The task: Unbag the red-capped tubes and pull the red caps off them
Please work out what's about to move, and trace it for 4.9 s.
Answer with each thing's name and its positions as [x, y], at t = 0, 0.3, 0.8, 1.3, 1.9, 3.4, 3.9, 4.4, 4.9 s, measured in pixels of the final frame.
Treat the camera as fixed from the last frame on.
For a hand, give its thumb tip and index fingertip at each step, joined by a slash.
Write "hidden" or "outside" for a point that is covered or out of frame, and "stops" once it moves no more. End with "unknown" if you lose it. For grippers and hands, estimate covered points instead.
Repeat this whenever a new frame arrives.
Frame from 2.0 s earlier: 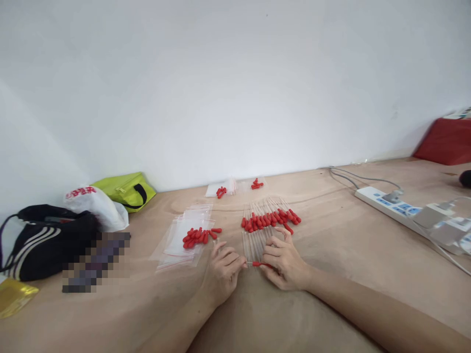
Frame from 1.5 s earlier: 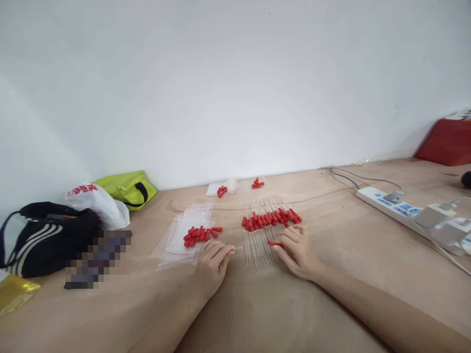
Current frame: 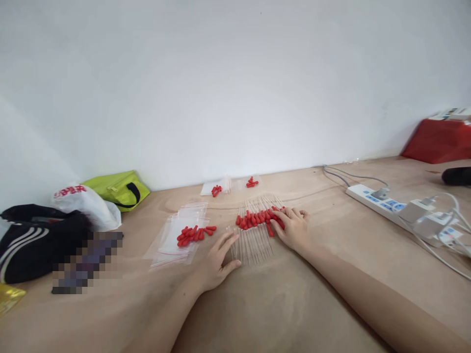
red rubber cap: hidden [272, 215] [268, 222] [253, 249] [252, 257] [275, 229] stops
clear glass tube: hidden [266, 205] [255, 215] [238, 252] [242, 258] [233, 244] [233, 244] hidden hidden
red rubber cap: hidden hidden hidden hidden hidden [280, 214] [264, 225] [254, 246] [254, 253]
clear glass tube: hidden hidden hidden hidden hidden [272, 204] [249, 221] [240, 249] [243, 256]
left hand: [238, 261]/[240, 238] [238, 262]/[232, 232] [234, 256]/[228, 228] [235, 252]/[239, 252] [243, 257]/[245, 260] [227, 249]/[233, 236] [224, 246]/[222, 226] [239, 250]/[244, 246] [243, 253]/[245, 257]
right hand: [274, 219]/[273, 215] [270, 217]/[268, 215] [277, 226]/[267, 221] [258, 253]/[252, 248] [255, 258]/[255, 259] [281, 212]/[284, 213] [271, 227]/[267, 225] [256, 250]/[251, 245] [256, 254]/[255, 256]

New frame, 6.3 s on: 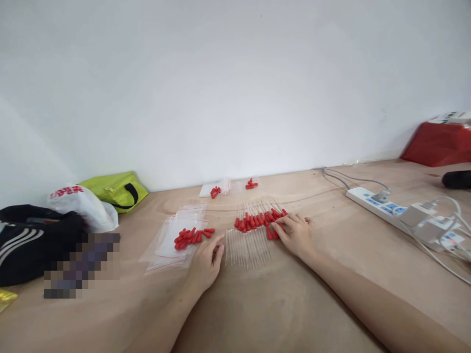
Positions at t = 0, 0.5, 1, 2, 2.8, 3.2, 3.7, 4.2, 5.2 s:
red rubber cap: hidden [274, 213] [250, 250] [250, 261] [279, 227] stops
clear glass tube: hidden [267, 205] [236, 253] [241, 262] [222, 241] [227, 247] [227, 247] [227, 247] hidden
red rubber cap: hidden hidden hidden hidden hidden [285, 214] [285, 214] [281, 219] [254, 259]
clear glass tube: hidden hidden hidden hidden hidden [278, 203] [279, 204] [271, 209] [243, 260]
left hand: [221, 247]/[224, 238] [224, 249]/[228, 241] [233, 254]/[237, 243] [239, 261]/[241, 265] [220, 246]/[225, 233] [223, 247]/[226, 238] [223, 247]/[225, 237] [223, 247]/[222, 233] [242, 258]/[243, 263]
right hand: [274, 223]/[275, 226] [271, 214]/[273, 218] [256, 249]/[253, 248] [254, 264]/[255, 267] [278, 227]/[281, 229] [289, 214]/[292, 214] [287, 213]/[288, 219] [280, 219]/[279, 222] [257, 260]/[255, 261]

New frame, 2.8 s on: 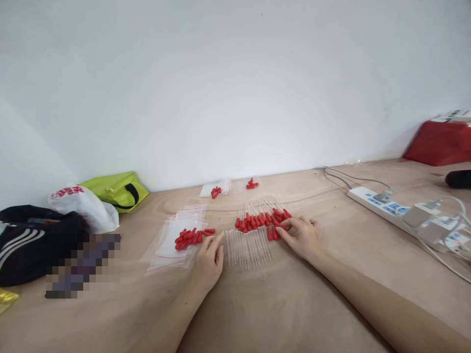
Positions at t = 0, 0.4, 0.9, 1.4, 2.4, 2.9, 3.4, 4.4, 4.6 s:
red rubber cap: hidden [286, 214] [286, 214] [282, 219] [254, 260] [256, 261] [288, 223] [287, 228] [287, 228]
clear glass tube: hidden [279, 203] [280, 204] [272, 209] [244, 261] [246, 263] [218, 238] [225, 247] [225, 248]
left hand: [220, 246]/[226, 233] [224, 247]/[226, 238] [223, 248]/[226, 237] [223, 247]/[223, 233] [243, 259]/[244, 263] [243, 261]/[246, 265] [214, 245]/[221, 232] [222, 248]/[225, 241] [221, 247]/[224, 240]
right hand: [279, 227]/[282, 229] [290, 214]/[293, 214] [288, 213]/[289, 219] [281, 219]/[280, 222] [258, 261]/[256, 261] [261, 265]/[263, 267] [288, 221]/[283, 216] [290, 214]/[293, 219] [291, 214]/[294, 221]

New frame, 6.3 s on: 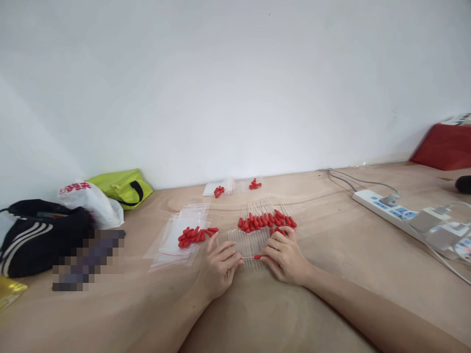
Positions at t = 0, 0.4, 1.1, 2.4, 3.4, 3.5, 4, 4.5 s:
red rubber cap: [258, 257] [284, 227] [286, 230] hidden hidden hidden hidden hidden
clear glass tube: [247, 259] [218, 251] [225, 247] [225, 247] hidden hidden hidden hidden
red rubber cap: hidden hidden hidden [270, 233] [254, 259] [254, 260] [255, 264] [257, 265]
clear glass tube: hidden hidden hidden [253, 226] [245, 261] [245, 261] [246, 264] [247, 265]
left hand: [238, 258]/[242, 262] [214, 242]/[219, 237] [224, 251]/[224, 235] [231, 261]/[221, 228] [244, 262]/[248, 260] [242, 262]/[247, 261] [242, 264]/[246, 266] [241, 265]/[246, 265]
right hand: [264, 256]/[264, 259] [287, 228]/[282, 226] [274, 232]/[283, 233] [274, 232]/[275, 235] [255, 263]/[253, 257] [255, 263]/[253, 257] [259, 265]/[258, 264] [261, 266]/[260, 267]

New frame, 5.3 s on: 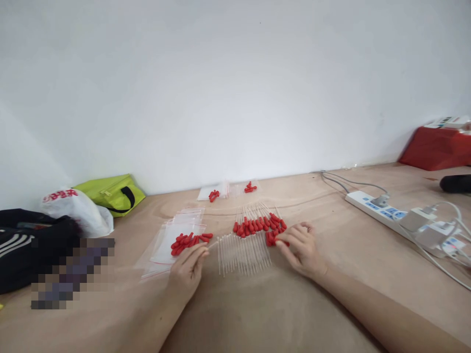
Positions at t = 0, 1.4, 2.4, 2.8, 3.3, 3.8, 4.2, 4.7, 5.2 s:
clear glass tube: [211, 246] [217, 254] hidden hidden hidden hidden hidden hidden hidden
red rubber cap: hidden [288, 215] [251, 267] [252, 270] [284, 228] [285, 233] [285, 233] hidden hidden
clear glass tube: hidden [285, 201] [242, 269] [243, 271] [206, 241] [214, 253] [215, 255] [215, 257] hidden
red rubber cap: hidden hidden hidden hidden hidden [275, 218] [275, 217] [276, 211] [252, 262]
clear glass tube: hidden hidden hidden hidden hidden [266, 208] [266, 207] [265, 199] [236, 267]
left hand: [207, 254]/[212, 251] [227, 272]/[217, 236] [239, 269]/[245, 267] [237, 272]/[244, 273] [204, 247]/[209, 237] [211, 248]/[212, 238] [212, 248]/[216, 242] [213, 249]/[214, 237] [237, 268]/[241, 262]
right hand: [279, 243]/[275, 243] [289, 213]/[288, 220] [251, 269]/[249, 265] [256, 272]/[254, 272] [286, 225]/[285, 222] [287, 222]/[285, 228] [278, 214]/[280, 217] [280, 215]/[281, 214] [259, 261]/[254, 261]

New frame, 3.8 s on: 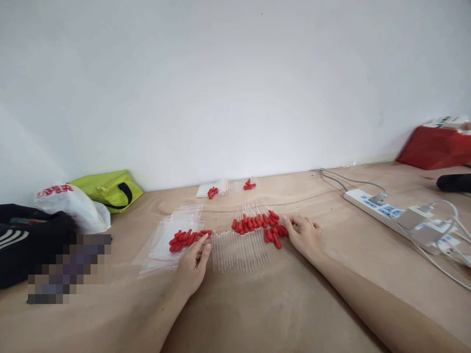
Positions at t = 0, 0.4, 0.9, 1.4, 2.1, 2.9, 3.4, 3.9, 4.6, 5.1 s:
red rubber cap: [274, 216] [274, 215] [275, 208] [250, 259] [248, 264] [261, 252] [288, 216] [288, 224] hidden hidden
clear glass tube: [265, 206] [265, 205] [264, 196] [234, 264] [238, 265] [219, 257] [208, 245] [212, 252] [212, 252] hidden
left hand: [209, 245]/[210, 235] [210, 245]/[214, 239] [211, 246]/[212, 234] [235, 265]/[240, 259] [236, 265]/[242, 265] [219, 258]/[225, 257] [207, 248]/[210, 235] [207, 246]/[209, 237] [210, 248]/[213, 238] [211, 247]/[212, 235]
right hand: [285, 219]/[283, 225] [276, 212]/[278, 214] [279, 212]/[279, 212] [257, 258]/[253, 258] [251, 263]/[249, 263] [263, 253]/[260, 255] [289, 217]/[289, 218] [290, 216]/[287, 221] [275, 215]/[279, 220] [276, 217]/[275, 219]

